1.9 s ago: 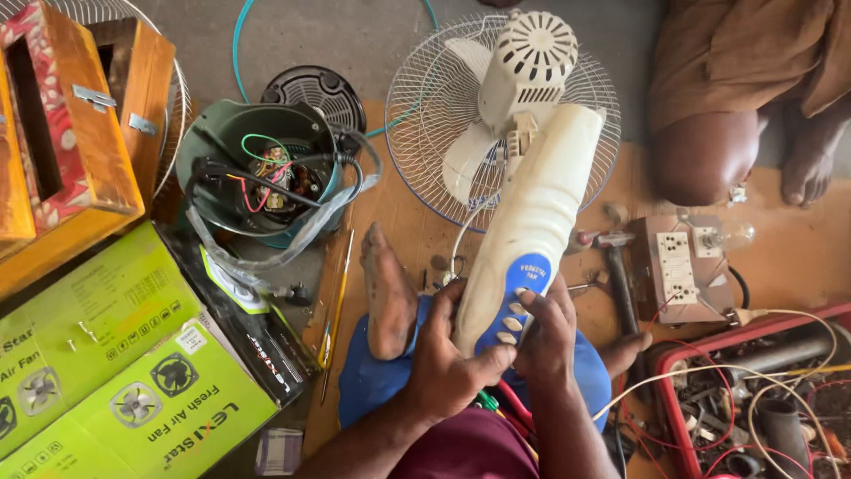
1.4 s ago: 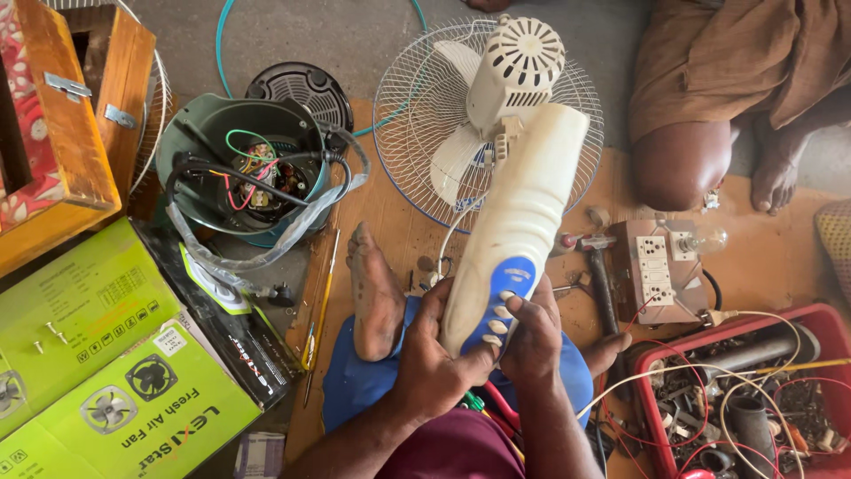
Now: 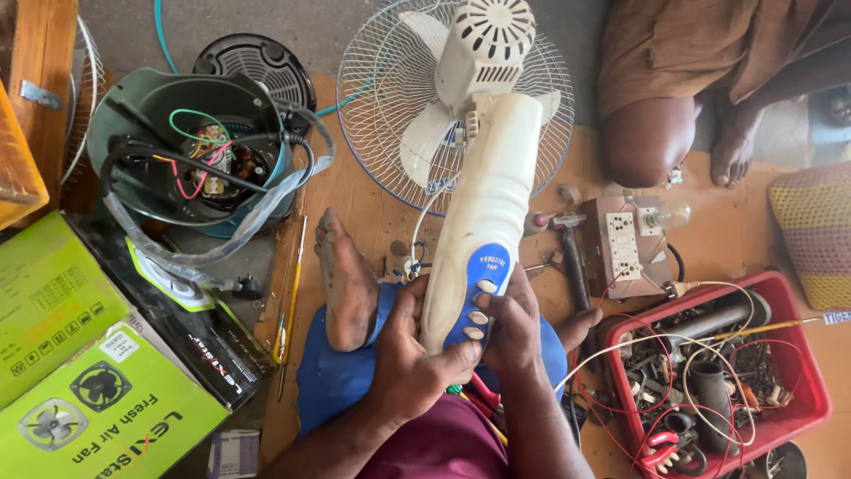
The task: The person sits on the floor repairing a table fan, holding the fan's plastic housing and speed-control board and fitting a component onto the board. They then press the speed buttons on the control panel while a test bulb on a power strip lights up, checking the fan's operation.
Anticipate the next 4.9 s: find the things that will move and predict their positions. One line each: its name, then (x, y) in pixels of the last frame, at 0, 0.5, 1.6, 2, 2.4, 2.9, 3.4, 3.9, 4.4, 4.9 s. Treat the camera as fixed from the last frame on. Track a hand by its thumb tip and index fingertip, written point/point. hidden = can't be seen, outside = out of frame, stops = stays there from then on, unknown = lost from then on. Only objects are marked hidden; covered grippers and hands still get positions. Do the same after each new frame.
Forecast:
cream fan housing cover with blue button panel: (484, 229) (474, 229) (450, 241) (450, 241) (452, 240) (454, 242) (467, 233) (472, 228) (468, 225) (466, 223)
left hand: (471, 340)/(445, 277) (462, 334)/(438, 276) (441, 325)/(421, 270) (439, 324)/(419, 267) (446, 330)/(421, 270) (445, 328)/(418, 271) (456, 332)/(433, 275) (459, 328)/(432, 270) stops
right hand: (486, 295)/(481, 254) (475, 313)/(474, 249) (465, 285)/(464, 243) (464, 279)/(460, 241) (459, 274)/(458, 238) (461, 293)/(460, 242) (488, 284)/(472, 245) (492, 294)/(477, 243) (497, 291)/(474, 243) (481, 303)/(468, 241)

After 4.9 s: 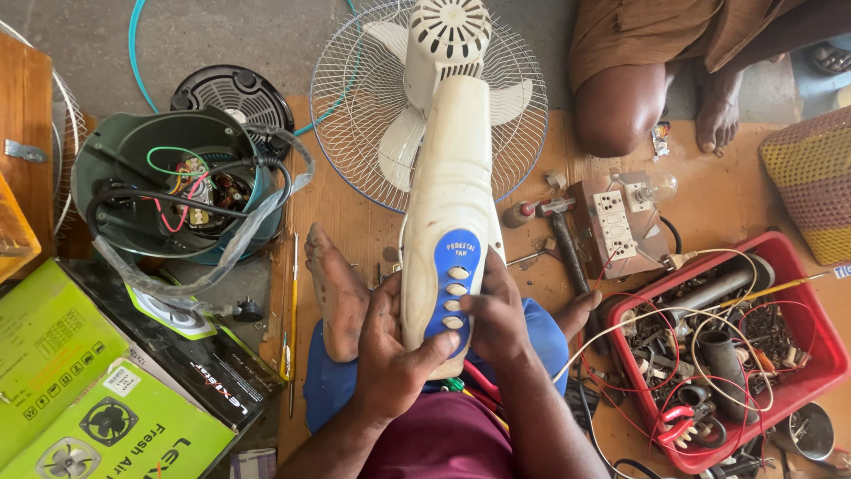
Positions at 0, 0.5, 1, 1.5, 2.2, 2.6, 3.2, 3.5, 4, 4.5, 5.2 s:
right hand: (473, 299)/(455, 239) (455, 306)/(457, 239) (452, 302)/(458, 239) (453, 305)/(459, 240) (466, 306)/(460, 238) (480, 307)/(458, 236) (453, 303)/(460, 236) (482, 309)/(459, 237) (468, 308)/(466, 235) (455, 309)/(467, 235) (492, 308)/(468, 233)

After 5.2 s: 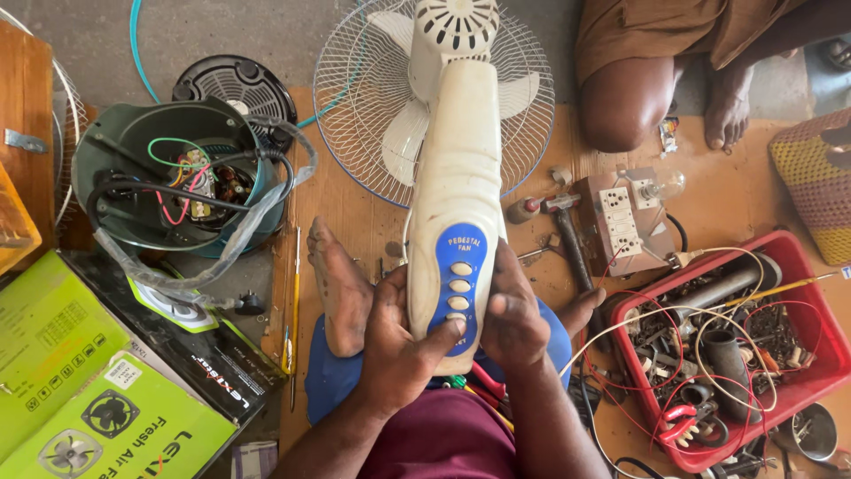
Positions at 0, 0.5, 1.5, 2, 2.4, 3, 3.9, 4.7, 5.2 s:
cream fan housing cover with blue button panel: (456, 214) (460, 213) (451, 214) (450, 214) (447, 211) (448, 216) (446, 217) (462, 210) (470, 201)
right hand: (496, 305)/(473, 229) (475, 302)/(476, 227) (464, 296)/(468, 229) (486, 295)/(467, 233) (482, 292)/(466, 227) (487, 284)/(462, 234) (483, 282)/(464, 235) (489, 282)/(476, 239) (504, 281)/(482, 237)

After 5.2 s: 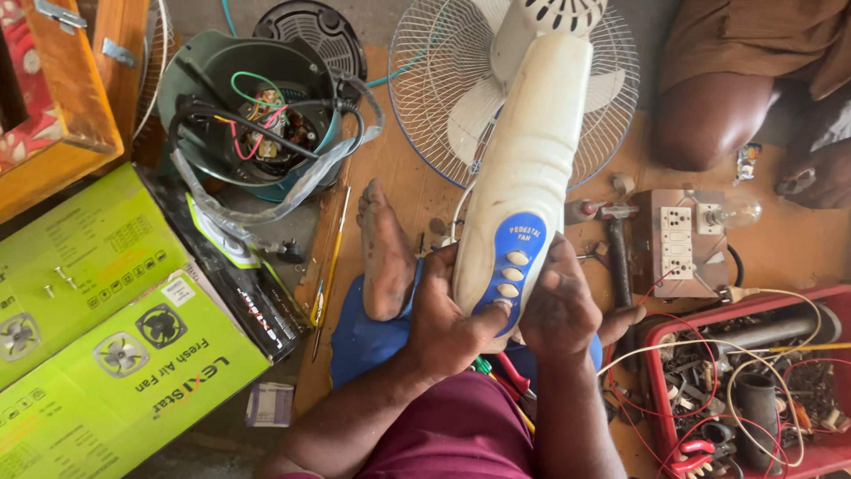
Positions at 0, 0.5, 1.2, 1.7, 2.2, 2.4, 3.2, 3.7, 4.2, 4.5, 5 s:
cream fan housing cover with blue button panel: (524, 192) (528, 196) (506, 198) (508, 197) (506, 195) (508, 194) (506, 197) (508, 198) (516, 198) (511, 197) (504, 202)
left hand: (504, 306)/(477, 250) (502, 307)/(476, 254) (490, 318)/(467, 254) (491, 322)/(471, 255) (492, 317)/(470, 251) (491, 305)/(466, 251) (493, 308)/(468, 254) (490, 308)/(468, 256) (489, 324)/(470, 249) stops
right hand: (543, 278)/(528, 229) (537, 279)/(527, 233) (498, 275)/(511, 227) (502, 260)/(511, 223) (509, 256)/(510, 224) (545, 262)/(517, 222) (536, 265)/(515, 226) (535, 262)/(512, 222) (517, 258)/(512, 233) (517, 259)/(509, 230) (514, 259)/(507, 227)

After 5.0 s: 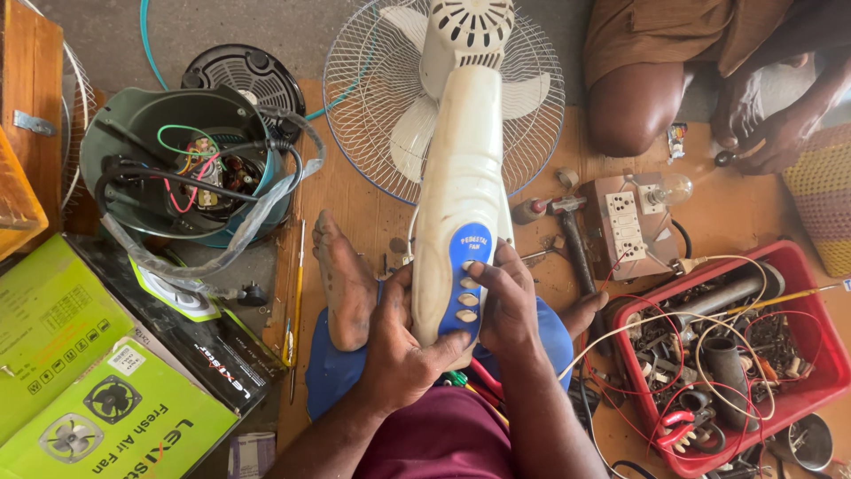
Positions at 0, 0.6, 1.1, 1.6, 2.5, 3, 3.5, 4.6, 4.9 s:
cream fan housing cover with blue button panel: (460, 213) (456, 217) (504, 247) (532, 263) (548, 256) (536, 244) (534, 248) (371, 169) (342, 185)
left hand: (462, 331)/(432, 266) (458, 329)/(430, 268) (474, 385)/(467, 293) (311, 373)/(305, 327) (230, 358)/(201, 308) (432, 384)/(389, 307) (499, 381)/(441, 294) (300, 234)/(389, 239) (289, 244)/(388, 270)
right hand: (479, 267)/(468, 236) (495, 272)/(461, 242) (507, 291)/(479, 247) (589, 288)/(534, 241) (580, 295)/(545, 247) (565, 296)/(533, 248) (577, 283)/(534, 257) (539, 278)/(538, 263) (559, 291)/(558, 277)

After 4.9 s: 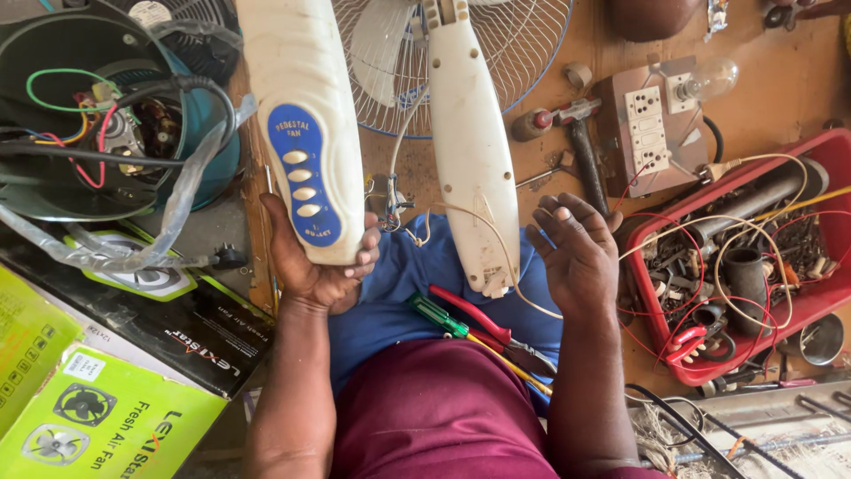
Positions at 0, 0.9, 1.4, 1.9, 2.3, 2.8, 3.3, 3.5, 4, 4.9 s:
cream fan housing cover with blue button panel: (303, 117) (283, 99) (322, 141) (336, 165) (320, 167) (335, 160) (354, 152) (378, 141) (390, 137) (385, 135)
fan power plug with cream cord: (711, 172) (711, 172) (711, 172) (705, 176) (688, 164) (653, 164) (650, 169) (653, 161) stops
left hand: (256, 195)/(373, 214) (260, 201)/(339, 230) (272, 202)/(350, 238) (283, 229)/(355, 238) (265, 236)/(339, 238) (277, 229)/(344, 232) (296, 222)/(360, 220) (326, 213)/(386, 221) (385, 228)/(406, 222) (388, 215)/(402, 207)
right hand: (567, 215)/(566, 200) (618, 260)/(620, 252) (700, 192)/(699, 190) (696, 157)/(710, 159) (699, 169)/(705, 164) (658, 165)/(669, 158) (650, 162)/(669, 151) (643, 145)/(664, 138) (411, 172)/(400, 147) (427, 163)/(426, 132)

